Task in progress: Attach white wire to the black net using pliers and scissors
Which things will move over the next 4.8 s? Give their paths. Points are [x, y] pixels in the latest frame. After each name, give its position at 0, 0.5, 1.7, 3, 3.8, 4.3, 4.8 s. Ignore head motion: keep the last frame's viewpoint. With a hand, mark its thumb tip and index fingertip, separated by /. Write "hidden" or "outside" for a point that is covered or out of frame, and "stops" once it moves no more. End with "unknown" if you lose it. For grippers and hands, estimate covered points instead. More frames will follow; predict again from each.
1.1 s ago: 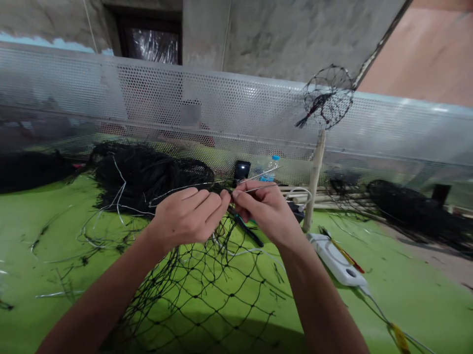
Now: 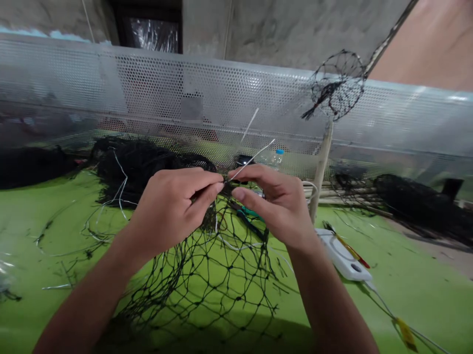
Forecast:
black net: [203, 270] [202, 274] [201, 276] [197, 286] [198, 286] [181, 279] [172, 288]
white wire: [227, 182] [226, 187] [230, 182] [224, 197] [223, 181] [197, 165] [189, 162]
left hand: [219, 184]/[222, 191] [219, 187]/[221, 196] [222, 185]/[222, 187] [222, 200]/[221, 216] [214, 181]/[213, 192] [193, 166]/[195, 169] [182, 163]/[186, 165]
right hand: [230, 189]/[231, 184] [223, 192]/[227, 189] [225, 178]/[229, 192] [224, 196]/[226, 202] [239, 188]/[234, 188] unknown

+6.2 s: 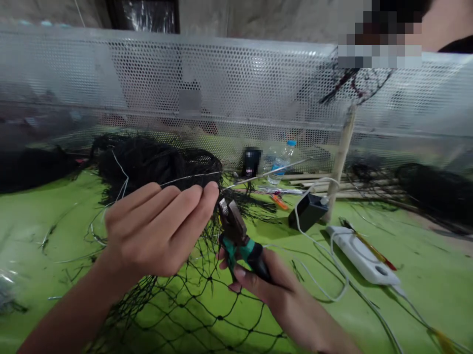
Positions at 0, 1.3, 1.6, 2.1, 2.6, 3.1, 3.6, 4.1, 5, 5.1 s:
black net: [188, 300] [191, 289] [193, 291] [189, 286] [195, 296] [199, 302] [200, 297] [197, 289] [196, 285] [195, 285]
white wire: [222, 190] [224, 195] [221, 196] [215, 196] [221, 194] [226, 200] [227, 198] stops
green and black pliers: [240, 246] [240, 233] [239, 233] [231, 228] [234, 229] [237, 240] stops
left hand: [202, 198]/[211, 191] [211, 201]/[217, 205] [215, 200]/[214, 204] [216, 201]/[211, 208] [218, 201]/[216, 204] [220, 205]/[220, 210] [219, 203]/[217, 213] [219, 202]/[220, 214] [217, 199]/[216, 212] [218, 202]/[220, 214]
right hand: [232, 262]/[225, 257] [231, 245]/[229, 250] [228, 245]/[233, 256] [228, 245]/[230, 246] [229, 246]/[231, 247] [228, 252]/[227, 251] [229, 251]/[227, 252] [227, 253]/[230, 259] [228, 253]/[232, 261] [228, 252]/[234, 261]

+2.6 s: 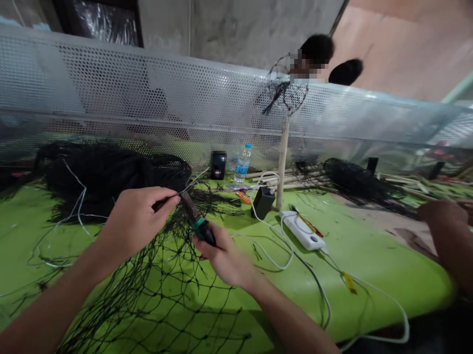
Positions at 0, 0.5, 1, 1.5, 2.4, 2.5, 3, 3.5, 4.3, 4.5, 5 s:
black net: [159, 285] [158, 284] [158, 279] [156, 275] [157, 272] [156, 273] [157, 276] [161, 281] [161, 274] stops
left hand: [179, 198]/[179, 202] [178, 200]/[179, 206] [176, 198]/[177, 207] [176, 197]/[180, 209] [176, 196]/[177, 207] [177, 198]/[180, 209] [180, 197]/[180, 208] [181, 196]/[178, 213] [178, 195]/[178, 207] [178, 197]/[177, 209] [183, 202]/[186, 212]
right hand: [193, 238]/[196, 239] [191, 242]/[191, 243] [191, 241]/[191, 243] [189, 243]/[194, 249] [191, 243]/[195, 250] [191, 243]/[197, 250] [191, 237]/[196, 245] [192, 237]/[196, 243] [189, 242]/[191, 244] [190, 242]/[191, 244] [193, 238]/[193, 229]

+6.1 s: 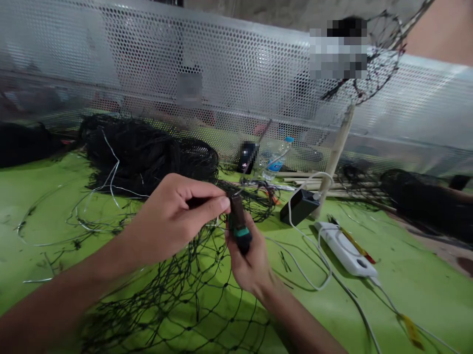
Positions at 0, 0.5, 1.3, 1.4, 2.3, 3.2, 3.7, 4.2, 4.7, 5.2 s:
black net: [192, 290] [192, 291] [193, 295] [193, 296] [195, 301] [193, 309] [197, 347] [212, 351] [211, 290] [200, 281]
white wire: [233, 196] [231, 191] [228, 197] [229, 196] [234, 199] [224, 199] [209, 233] [211, 222] [213, 181] [207, 185]
green and black pliers: [240, 229] [237, 224] [236, 227] [237, 227] [237, 232] [233, 232] [231, 243] [236, 240] [311, 200] [233, 239]
left hand: [230, 200]/[225, 222] [225, 198]/[226, 208] [218, 202]/[218, 204] [216, 204]/[220, 205] [226, 206]/[218, 217] [214, 198]/[218, 198] [225, 245]/[227, 231] [230, 224]/[207, 227] [218, 175]/[210, 182] unknown
right hand: [225, 233]/[225, 220] [220, 229]/[219, 215] [220, 233]/[221, 213] [220, 233]/[221, 213] [221, 237]/[222, 216] [218, 239]/[221, 237] [227, 265]/[225, 254] [238, 259]/[231, 245] [287, 205]/[280, 199] [222, 250]/[213, 249]

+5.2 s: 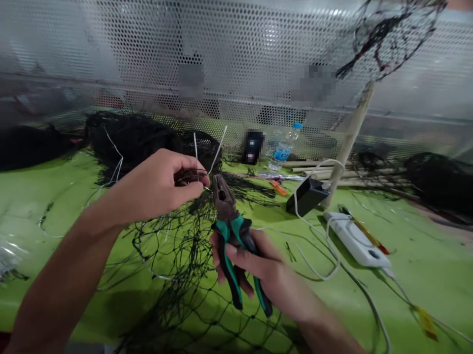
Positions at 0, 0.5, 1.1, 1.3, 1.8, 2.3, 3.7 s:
black net: [199, 271] [191, 264] [185, 263] [186, 264] [180, 265] [176, 270] [167, 266]
green and black pliers: [233, 231] [230, 225] [214, 234] [214, 232] [215, 229] [216, 233] [214, 234]
right hand: [220, 242]/[214, 241] [219, 243]/[222, 247] [202, 247]/[205, 255] [203, 248]/[206, 255] [204, 241]/[203, 239] [204, 246]/[203, 243] [202, 249]/[197, 245]

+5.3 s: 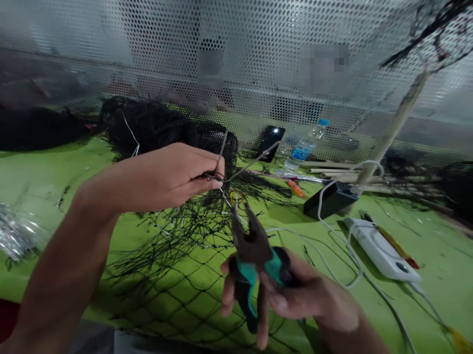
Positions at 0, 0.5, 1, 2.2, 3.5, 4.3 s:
black net: [188, 251] [210, 261] [211, 263] [205, 265] [200, 265] [200, 268]
white wire: [222, 184] [229, 188] [229, 191] [236, 194] [234, 193] [235, 207]
green and black pliers: [256, 264] [273, 216] [261, 219] [257, 225] [244, 227] [247, 235]
left hand: [220, 180]/[215, 190] [224, 186]/[202, 198] [221, 189]/[202, 200] [228, 193]/[221, 201] [226, 192]/[209, 203] [228, 207]/[211, 215]
right hand: [272, 300]/[228, 272] [263, 226]/[262, 194] [263, 230]/[257, 204] [249, 238]/[240, 219] [235, 244]/[229, 236] [236, 245]/[237, 244]

